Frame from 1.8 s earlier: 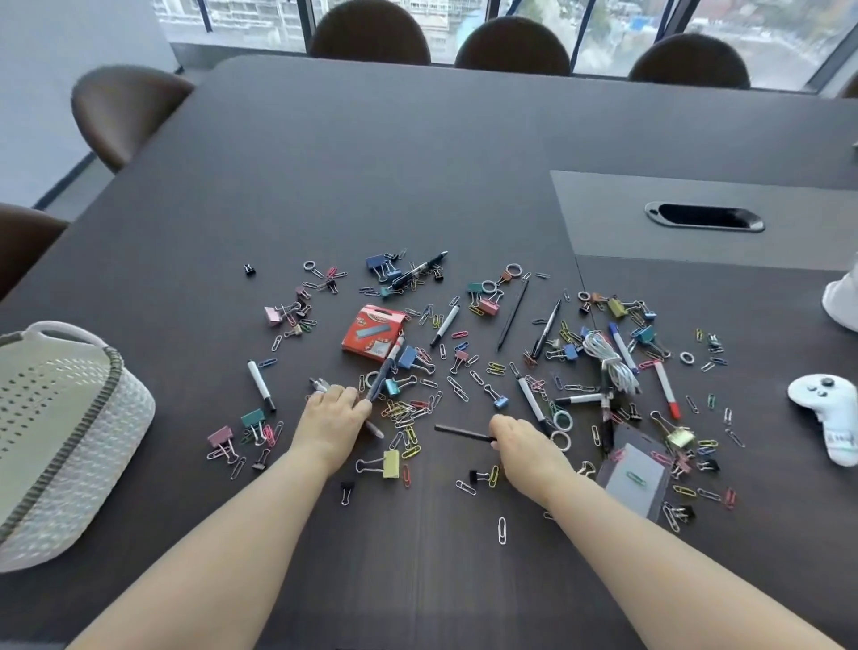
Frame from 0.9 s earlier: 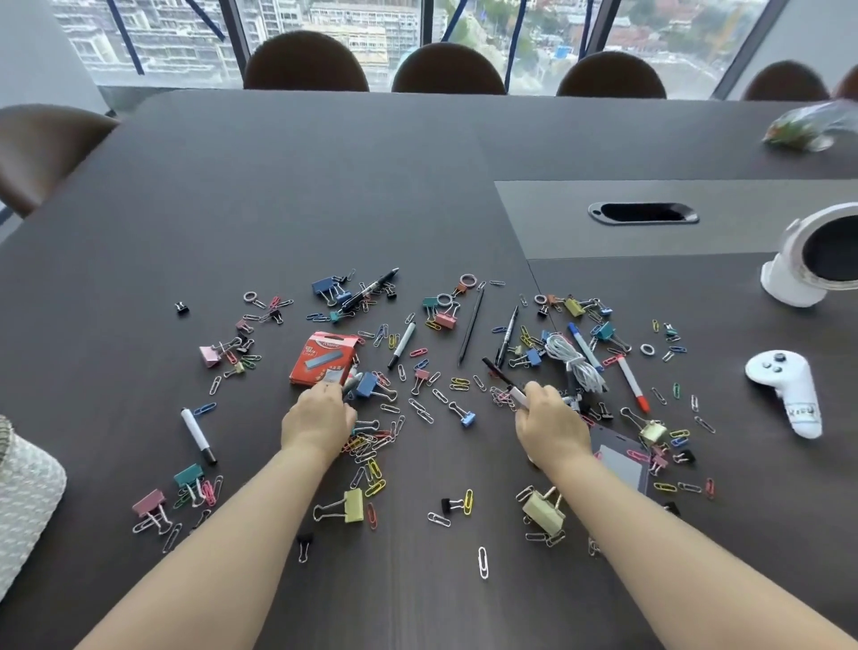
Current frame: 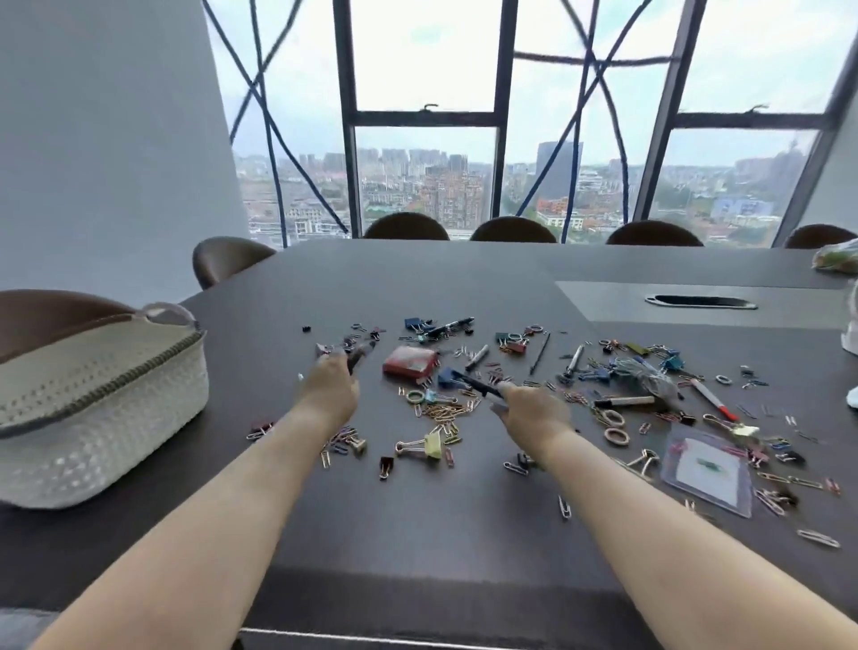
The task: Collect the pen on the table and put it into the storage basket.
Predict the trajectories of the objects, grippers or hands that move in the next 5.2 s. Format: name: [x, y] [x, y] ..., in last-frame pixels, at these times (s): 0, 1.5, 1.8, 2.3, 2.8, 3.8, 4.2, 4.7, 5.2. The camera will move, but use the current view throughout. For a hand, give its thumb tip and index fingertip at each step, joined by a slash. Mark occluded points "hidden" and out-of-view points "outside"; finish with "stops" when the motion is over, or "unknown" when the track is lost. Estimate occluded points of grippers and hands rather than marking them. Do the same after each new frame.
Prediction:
bunch of grey, white and black pens: [354, 358] [504, 344] [538, 341] [552, 335] [537, 338] [494, 321] [485, 340] [447, 306] [455, 322]
bunch of black pens and markers: [480, 386] [591, 388] [625, 350] [669, 348] [643, 349] [568, 329] [553, 323] [515, 332] [517, 335]
left hand: [349, 376]/[339, 361] [516, 352]/[501, 347] [543, 353]/[532, 341] [558, 348]/[542, 339] [546, 350]/[525, 343] [499, 334]/[486, 331] [496, 353]/[474, 355] [452, 324]/[440, 318] [460, 337]/[442, 331]
right hand: [493, 396]/[500, 392] [633, 392]/[616, 393] [651, 367]/[657, 355] [688, 370]/[697, 371] [642, 369]/[667, 372] [564, 362]/[582, 354] [548, 346]/[558, 349] [515, 350]/[526, 353] [514, 353]/[529, 355]

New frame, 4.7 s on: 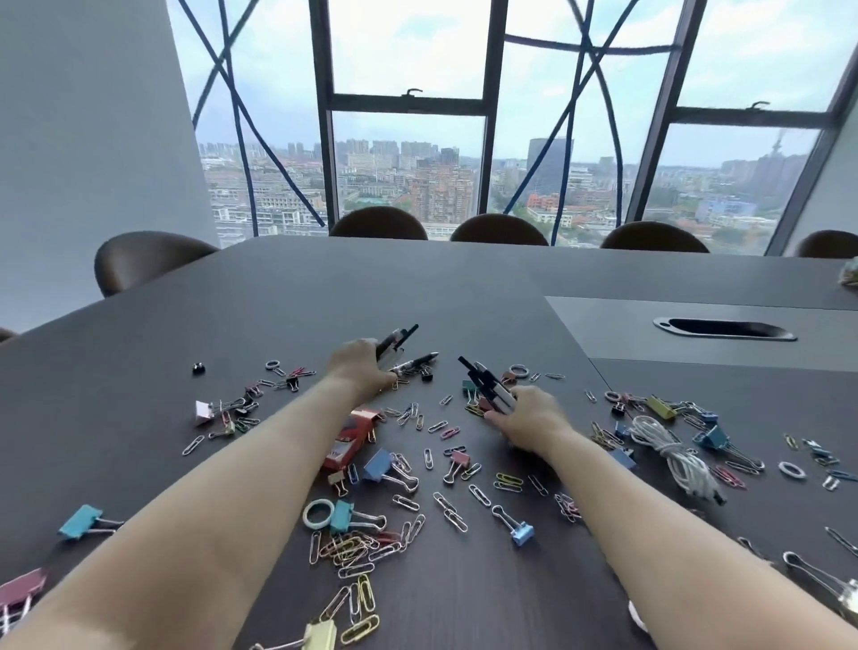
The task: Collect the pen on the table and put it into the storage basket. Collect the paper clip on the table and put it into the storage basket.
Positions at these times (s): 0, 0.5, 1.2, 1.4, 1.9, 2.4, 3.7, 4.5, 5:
bunch of grey, white and black pens: [391, 343] [406, 361] [335, 334] [193, 371] outside hidden hidden hidden hidden
bunch of black pens and markers: [487, 385] [489, 388] [449, 369] [327, 388] outside outside hidden hidden hidden
handful of colored paper clips: hidden hidden hidden hidden hidden hidden hidden [265, 638] outside
left hand: [396, 372]/[380, 362] [410, 388]/[387, 376] [336, 368]/[334, 352] [201, 402]/[199, 392] outside outside outside outside/[281, 540] outside/[445, 585]
right hand: [485, 412]/[501, 414] [484, 415]/[504, 420] [442, 397]/[456, 406] [324, 429]/[336, 432] outside outside outside [388, 610]/[397, 555] outside/[668, 625]

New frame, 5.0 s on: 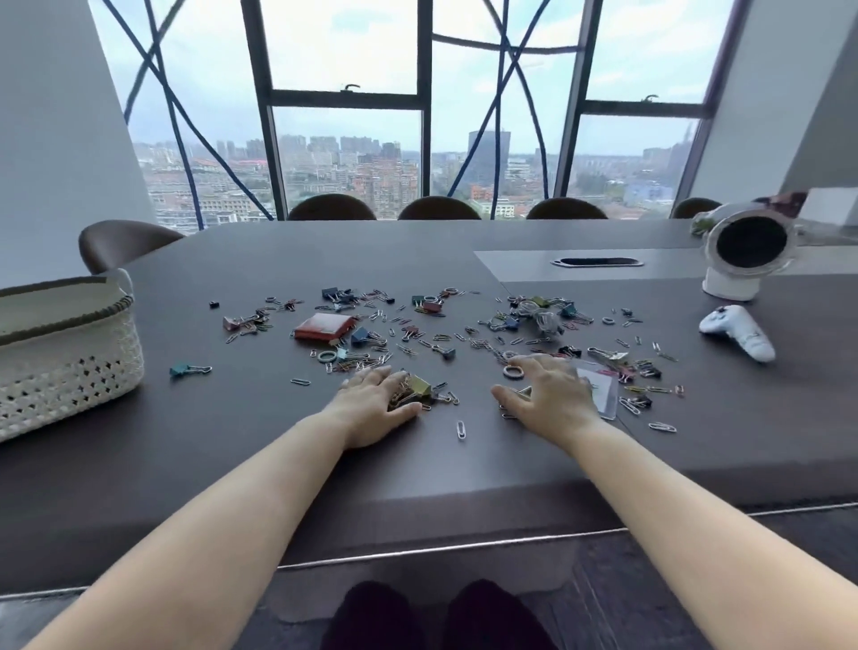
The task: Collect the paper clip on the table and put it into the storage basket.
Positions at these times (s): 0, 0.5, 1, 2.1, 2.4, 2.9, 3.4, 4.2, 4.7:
handful of colored paper clips: [402, 393] [391, 371] [392, 348] [386, 347] [338, 301] [41, 265] outside hidden hidden
handful of mixed clips: hidden hidden [452, 342] [455, 348] [440, 309] [227, 289] [175, 288] [18, 298] hidden
left hand: [419, 405]/[404, 368] [412, 380]/[392, 336] [412, 352]/[406, 340] [398, 335]/[389, 337] [352, 295]/[342, 301] [46, 255]/[35, 259] [19, 267]/[29, 304] outside outside
right hand: [492, 386]/[510, 355] [442, 376]/[467, 334] [434, 347]/[441, 334] [443, 343]/[450, 342] [426, 310]/[430, 310] [206, 288]/[213, 292] [155, 289]/[159, 292] outside [84, 309]/[60, 297]

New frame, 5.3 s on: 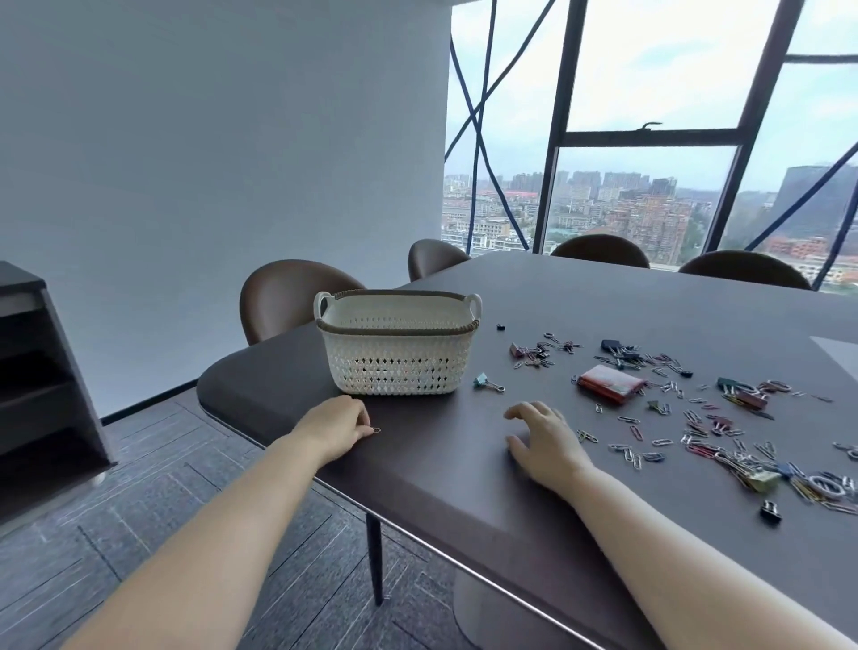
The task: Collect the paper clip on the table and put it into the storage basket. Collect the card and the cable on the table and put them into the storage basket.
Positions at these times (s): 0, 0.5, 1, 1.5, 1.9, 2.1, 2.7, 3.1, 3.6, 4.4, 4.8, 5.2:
red staple box: [611, 383] [611, 383] [611, 383] [611, 383] [614, 379] [644, 395] [674, 389] [722, 415] [842, 458] [845, 442] [737, 386] [452, 284]
clear card holder: outside outside outside outside outside [857, 512] outside outside outside outside [756, 392] [465, 286]
coiled white cable: outside outside outside outside outside outside outside hidden hidden outside outside [516, 297]
left hand: [371, 426]/[365, 427] [432, 322]/[431, 301] [733, 492]/[727, 450] [717, 443]/[679, 412] [662, 412]/[629, 382] [661, 408]/[634, 391] [699, 413]/[655, 370] [769, 425]/[699, 407] [844, 441]/[838, 454] [848, 429]/[833, 419] [744, 370]/[726, 360] [449, 273]/[434, 268]
right hand: [509, 438]/[504, 417] [578, 433]/[575, 410] outside outside [827, 501]/outside [797, 485]/[825, 447] [832, 509]/outside outside outside outside outside [546, 294]/[545, 287]

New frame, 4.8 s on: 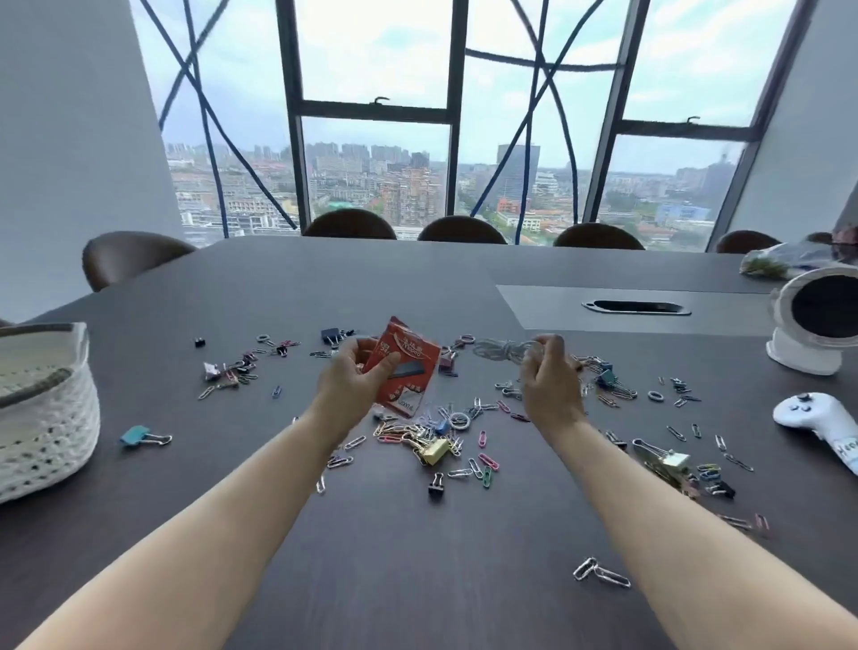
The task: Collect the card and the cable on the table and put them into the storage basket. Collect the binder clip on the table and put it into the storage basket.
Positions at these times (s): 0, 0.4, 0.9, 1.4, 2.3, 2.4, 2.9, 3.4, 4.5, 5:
red staple box: [401, 369] outside outside hidden hidden hidden hidden hidden hidden hidden
clear card holder: [408, 375] outside outside hidden hidden hidden hidden hidden hidden hidden
coiled white cable: [505, 351] [99, 326] hidden hidden hidden hidden hidden hidden hidden hidden
handful of binder clips and paper clips: hidden hidden hidden hidden [289, 465] [328, 455] [355, 442] [369, 385] [325, 413] outside
handful of binder clips and paper clips: hidden hidden hidden hidden [410, 434] [416, 436] [436, 444] [424, 384] [391, 386] [100, 273]
left hand: [400, 353]/[385, 347] outside outside outside [290, 440]/[270, 404] [334, 454]/[320, 407] [380, 455]/[360, 394] [387, 399]/[376, 353] [340, 409]/[327, 412] outside
right hand: [531, 350]/[536, 347] [150, 314]/[137, 306] [7, 375]/[22, 378] outside/[11, 391] [388, 449]/[421, 404] [396, 447]/[422, 405] [404, 463]/[452, 401] [402, 391]/[427, 354] [384, 389]/[399, 401] [92, 272]/[127, 306]

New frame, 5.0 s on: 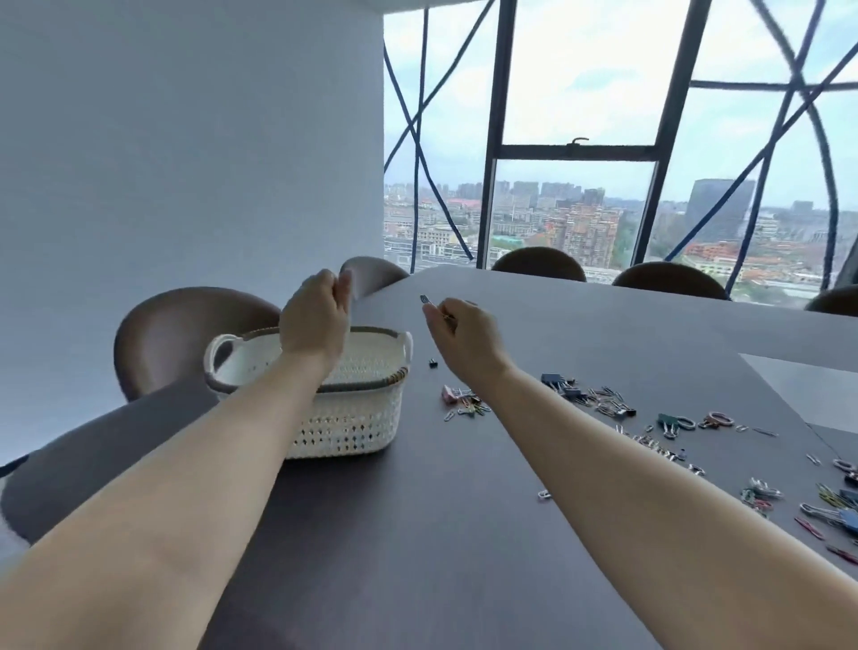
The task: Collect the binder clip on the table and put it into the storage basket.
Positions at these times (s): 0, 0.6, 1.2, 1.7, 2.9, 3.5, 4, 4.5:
handful of binder clips and paper clips: [335, 292] [294, 336] hidden hidden hidden hidden hidden hidden
handful of binder clips and paper clips: [434, 308] [365, 333] hidden hidden hidden hidden hidden hidden
pile of colored binder clips: hidden hidden [467, 400] [467, 400] [467, 400] [561, 475] [626, 501] [626, 501]
left hand: [345, 267]/[335, 294] [307, 329]/[303, 335] [435, 431]/[446, 414] [441, 408]/[424, 379] [511, 391]/[501, 368] [544, 436]/[549, 419] [568, 424]/[574, 414] [589, 406]/[574, 382]
right hand: [427, 306]/[450, 339] [348, 320]/[357, 324] [485, 390]/[476, 371] [442, 374]/[437, 353] [565, 393]/[563, 366] [570, 439]/[551, 419] [652, 427]/[634, 415] [679, 412]/[695, 396]

